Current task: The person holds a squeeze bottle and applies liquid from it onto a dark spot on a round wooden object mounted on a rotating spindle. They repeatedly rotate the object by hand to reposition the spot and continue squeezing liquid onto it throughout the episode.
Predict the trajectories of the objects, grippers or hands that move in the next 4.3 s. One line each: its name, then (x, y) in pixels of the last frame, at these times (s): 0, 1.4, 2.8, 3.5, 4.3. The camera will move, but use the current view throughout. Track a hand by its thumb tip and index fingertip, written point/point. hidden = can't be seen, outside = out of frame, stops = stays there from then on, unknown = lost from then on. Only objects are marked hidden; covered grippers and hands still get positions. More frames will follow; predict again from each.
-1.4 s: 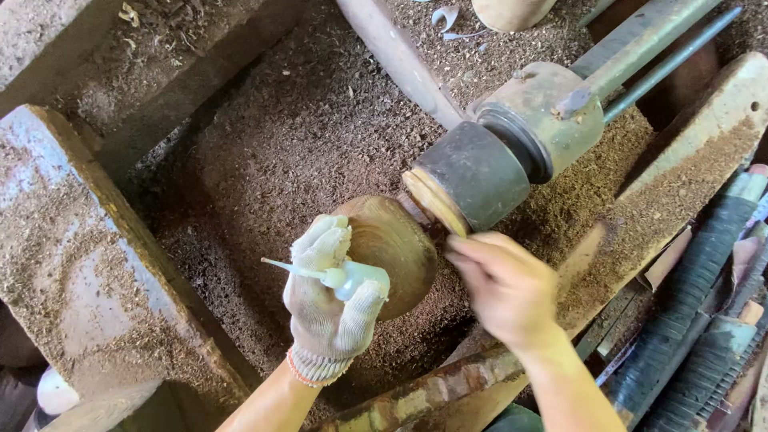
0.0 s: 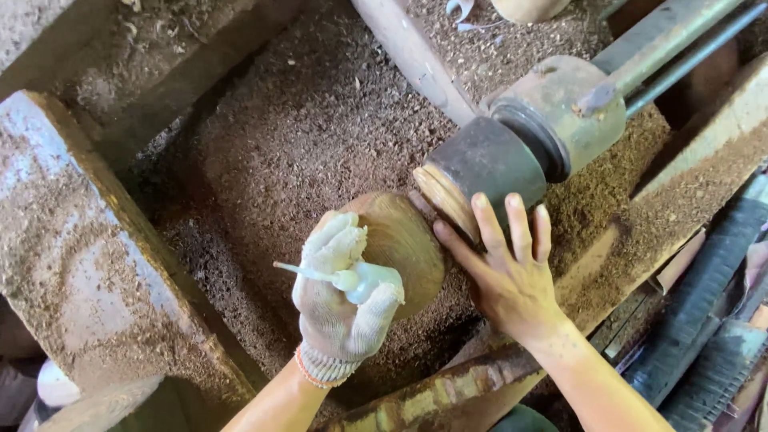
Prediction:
small white squeeze bottle: (370, 283) (441, 340) (522, 296) (525, 293) (520, 287)
left hand: (391, 285)/(354, 233) (489, 366)/(441, 303) (382, 242)/(349, 189) (404, 268)/(358, 211) (403, 261)/(346, 197)
right hand: (496, 260)/(443, 228) (417, 377)/(452, 319) (518, 300)/(531, 273) (516, 300)/(528, 270) (512, 291)/(524, 266)

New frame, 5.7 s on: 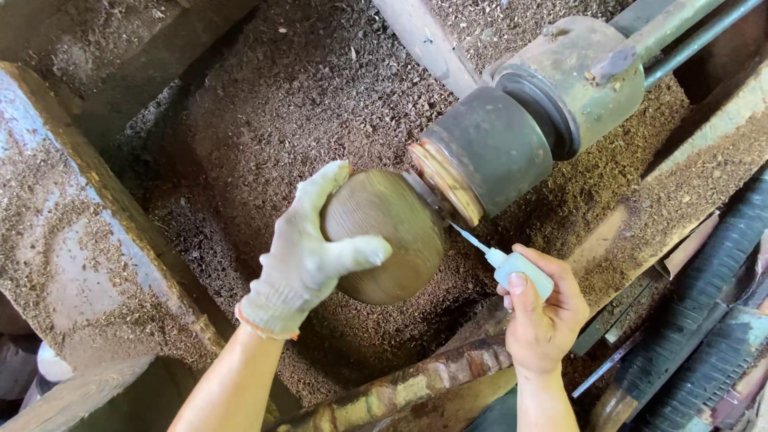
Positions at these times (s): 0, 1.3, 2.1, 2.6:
small white squeeze bottle: (522, 274) (529, 278) (202, 352) (236, 341)
round wooden vase: (383, 235) (356, 254) (194, 315) (228, 283)
left hand: (386, 250)/(336, 166) (335, 194)/(358, 180) (212, 379)/(219, 327) (254, 363)/(252, 324)
right hand: (518, 276)/(522, 252) (530, 290)/(545, 262) (332, 243)/(340, 216) (334, 230)/(340, 211)

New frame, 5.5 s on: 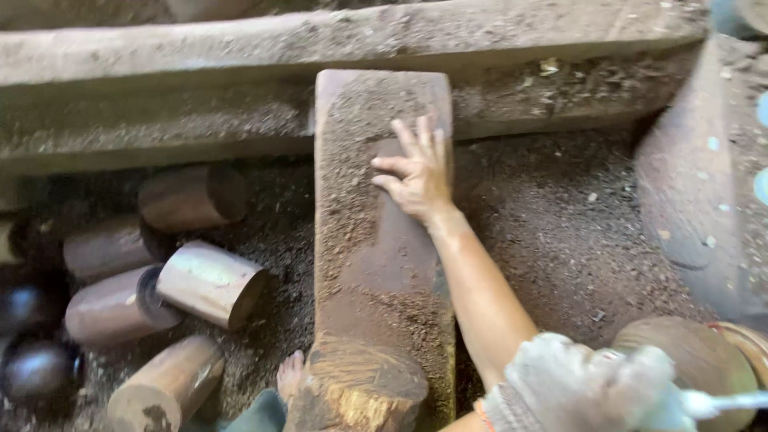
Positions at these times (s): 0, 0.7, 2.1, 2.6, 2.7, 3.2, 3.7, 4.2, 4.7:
small white squeeze bottle: (654, 398) (614, 321) (612, 372) (602, 391) (605, 390) (603, 375) (632, 360) (627, 328) (617, 331)
round wooden vase: (684, 366) (715, 376) (647, 340) (647, 340) (647, 340) (647, 340) (696, 351) outside outside
left hand: outside (640, 334)/(622, 287) (633, 394)/(613, 345) (618, 417)/(604, 377) (620, 416)/(606, 375) (617, 403)/(605, 349) (649, 389)/(633, 324) (654, 355)/(629, 291) (648, 358)/(620, 293)
right hand: (373, 183)/(376, 168) (623, 402)/(628, 401) outside outside outside outside (684, 333)/(716, 318) (563, 423)/(568, 402) (528, 380)/(499, 351)

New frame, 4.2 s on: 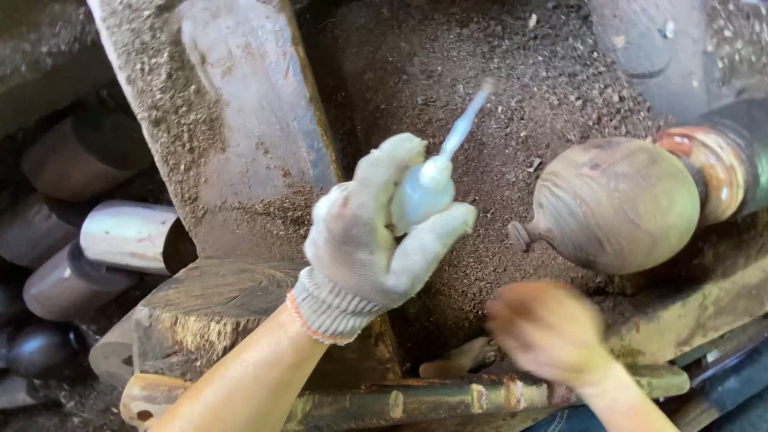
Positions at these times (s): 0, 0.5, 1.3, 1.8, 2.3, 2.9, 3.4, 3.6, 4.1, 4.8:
small white squeeze bottle: (424, 194) (416, 202) (419, 210) (425, 221) (412, 222) (418, 217) (435, 226) (471, 264) (501, 269) (496, 263)
round wooden vase: (616, 205) (616, 205) (666, 209) (628, 216) (623, 215) (682, 217) (674, 203) (689, 203) (663, 198) (639, 203)
left hand: (463, 217)/(417, 148) (457, 224)/(414, 155) (447, 232)/(414, 186) (450, 240)/(419, 192) (441, 241)/(410, 194) (446, 239)/(417, 194) (462, 252)/(436, 198) (493, 290)/(475, 244) (522, 292)/(509, 235) (517, 280)/(499, 237)
right hand: (492, 314)/(493, 291) (502, 278)/(464, 257) (509, 241)/(503, 207) (497, 242)/(494, 216) (488, 248)/(466, 207) (535, 254)/(578, 180) (581, 241)/(651, 180) (592, 210)/(656, 169) (589, 160)/(615, 133) (591, 154)/(612, 135)

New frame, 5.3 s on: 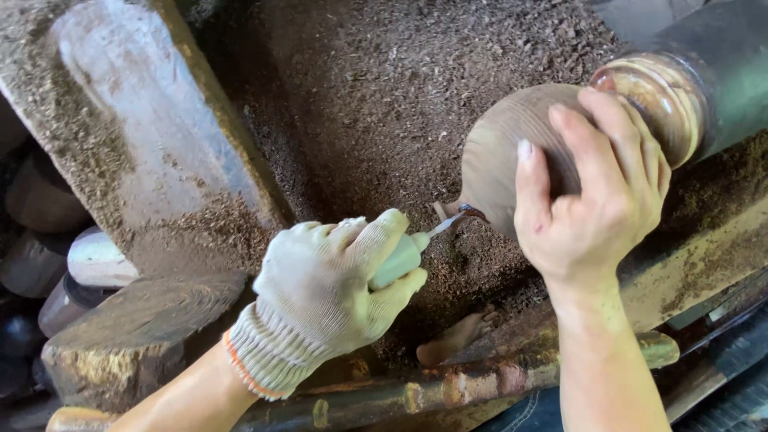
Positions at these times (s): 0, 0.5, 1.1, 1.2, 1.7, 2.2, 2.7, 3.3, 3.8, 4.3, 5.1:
small white squeeze bottle: (397, 258) (406, 269) (415, 267) (415, 260) (399, 276) (331, 273) (310, 272) (297, 268) (322, 279) (322, 266) (316, 260)
round wooden vase: (536, 161) (543, 151) (556, 151) (552, 149) (562, 151) (543, 177) (543, 177) (520, 196) (531, 207) (544, 182) (550, 183)
left hand: (424, 273)/(398, 228) (429, 274)/(409, 236) (438, 271)/(415, 229) (436, 267)/(412, 230) (425, 284)/(404, 242) (374, 281)/(340, 217) (351, 305)/(304, 216) (335, 303)/(294, 215) (353, 313)/(325, 247) (360, 300)/(325, 235) (360, 291)/(319, 211)
right hand: (532, 145)/(555, 123) (535, 151)/(558, 122) (534, 155)/(557, 129) (537, 161)/(559, 133) (526, 131)/(538, 118) (669, 210)/(667, 213) (502, 264)/(483, 243) (477, 269)/(446, 247) (460, 240)/(448, 219) (478, 228)/(441, 177) (516, 269)/(502, 214)

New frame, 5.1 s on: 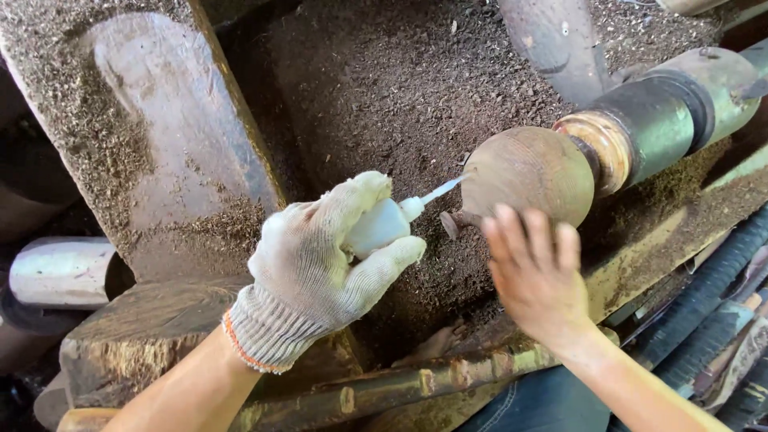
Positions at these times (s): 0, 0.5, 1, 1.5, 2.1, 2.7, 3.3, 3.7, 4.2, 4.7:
small white squeeze bottle: (378, 227) (389, 229) (412, 253) (425, 249) (429, 251) (440, 269) (430, 251) (441, 250) (442, 249) (436, 245)
round wooden vase: (528, 185) (532, 179) (550, 181) (547, 174) (544, 171) (557, 167) (536, 177) (532, 184) stops
left hand: (416, 251)/(381, 186) (423, 255)/(391, 191) (442, 273)/(418, 226) (450, 265)/(430, 220) (450, 267)/(429, 232) (457, 277)/(436, 224) (459, 264)/(433, 212) (463, 265)/(443, 212) (464, 263)/(448, 225) (447, 268)/(431, 213)
right hand: (493, 258)/(485, 212) (475, 259)/(475, 205) (545, 234)/(602, 189) (560, 222)/(599, 179) (515, 149)/(535, 127) (525, 158)/(544, 134) (564, 65)/(545, 71) (597, 216)/(594, 204) (500, 246)/(503, 236) (412, 284)/(396, 272)

